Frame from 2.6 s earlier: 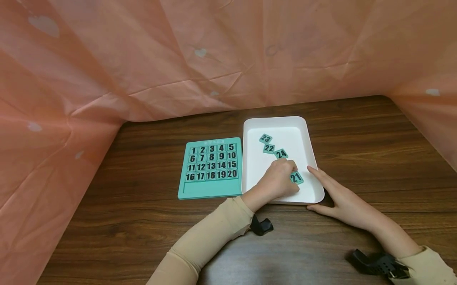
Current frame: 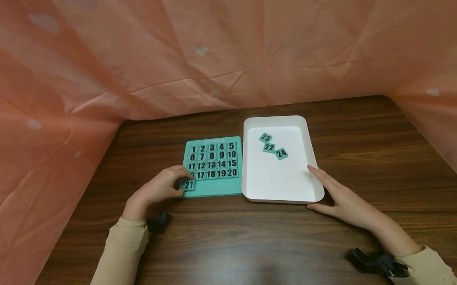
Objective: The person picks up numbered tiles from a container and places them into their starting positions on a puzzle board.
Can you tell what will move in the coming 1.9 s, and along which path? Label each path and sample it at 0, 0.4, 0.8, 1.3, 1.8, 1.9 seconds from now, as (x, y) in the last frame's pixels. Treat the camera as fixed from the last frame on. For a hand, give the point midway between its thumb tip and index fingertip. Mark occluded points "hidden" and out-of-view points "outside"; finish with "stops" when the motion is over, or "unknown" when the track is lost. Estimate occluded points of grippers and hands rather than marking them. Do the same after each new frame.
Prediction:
left hand: (193, 185) (193, 186) (193, 186) (193, 186) (201, 179) unknown

